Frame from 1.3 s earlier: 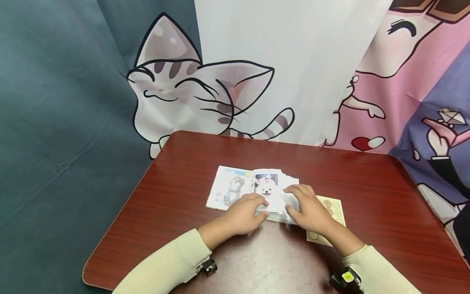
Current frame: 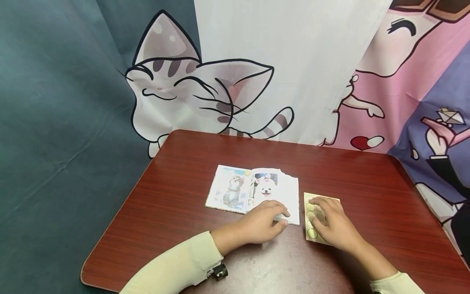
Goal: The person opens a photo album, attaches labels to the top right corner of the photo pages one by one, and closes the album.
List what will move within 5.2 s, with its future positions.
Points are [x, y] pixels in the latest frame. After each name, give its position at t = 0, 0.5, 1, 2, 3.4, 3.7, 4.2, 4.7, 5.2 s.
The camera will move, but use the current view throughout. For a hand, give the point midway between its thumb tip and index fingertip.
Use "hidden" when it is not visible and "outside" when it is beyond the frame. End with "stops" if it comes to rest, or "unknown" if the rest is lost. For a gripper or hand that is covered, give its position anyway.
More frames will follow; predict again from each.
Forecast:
yellow sheet of round labels: [319, 219] [319, 219] [319, 219] [319, 219] [327, 218] stops
left hand: [288, 220] [296, 228] [303, 237] [306, 231] [315, 222] stops
right hand: [311, 212] [317, 214] [320, 217] [321, 224] [323, 220] [324, 220] [325, 221] [326, 220] [330, 217]

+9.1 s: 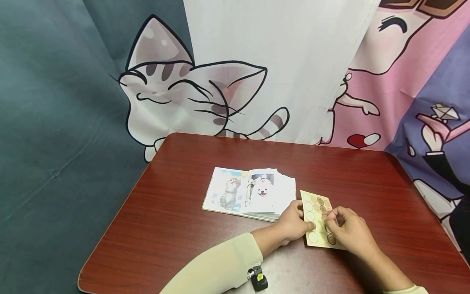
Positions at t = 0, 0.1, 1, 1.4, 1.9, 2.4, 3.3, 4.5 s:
round gold label: [325, 216] [324, 216] [323, 217] [321, 215] [319, 214] [318, 213] [308, 201] [295, 189]
left hand: [312, 216] [310, 215] [314, 223] [303, 221] [283, 215] [275, 221] unknown
right hand: [329, 221] [329, 221] [327, 220] [326, 218] [323, 217] [322, 216] [312, 205] [298, 191]

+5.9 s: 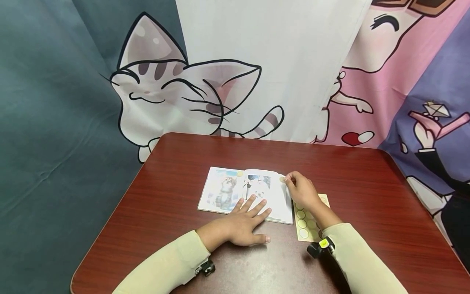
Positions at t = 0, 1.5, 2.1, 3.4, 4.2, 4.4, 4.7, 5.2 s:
round gold label: [283, 180] [275, 174] [271, 173] stops
right hand: [287, 181] [278, 174] [275, 173] [271, 173] [274, 179] [276, 182] [277, 192] [276, 205]

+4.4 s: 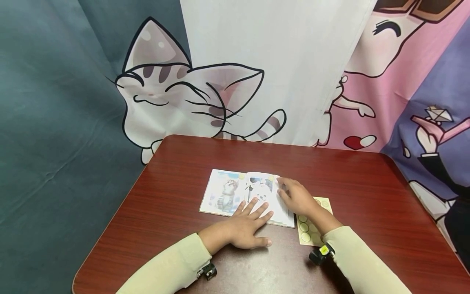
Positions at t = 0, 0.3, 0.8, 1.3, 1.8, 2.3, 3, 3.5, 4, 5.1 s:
photo album page: [259, 193] [259, 193] [259, 193] [259, 193] [259, 194] [259, 193] [258, 187] [255, 185] [241, 184] [228, 193]
right hand: [278, 185] [279, 194] [278, 208] stops

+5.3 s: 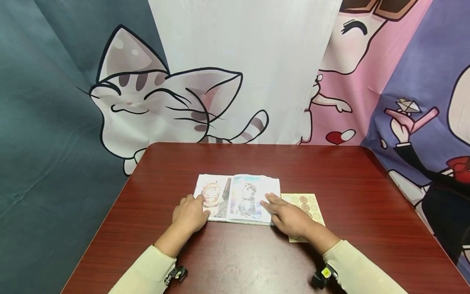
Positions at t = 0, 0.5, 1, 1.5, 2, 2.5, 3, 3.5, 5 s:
left hand: [204, 209] [205, 207] [226, 208] [245, 218] [259, 230] [270, 236] [280, 236] [289, 231] [292, 215]
right hand: [265, 209] [265, 209] [267, 210] [276, 211] [286, 215] [296, 215] [302, 217] stops

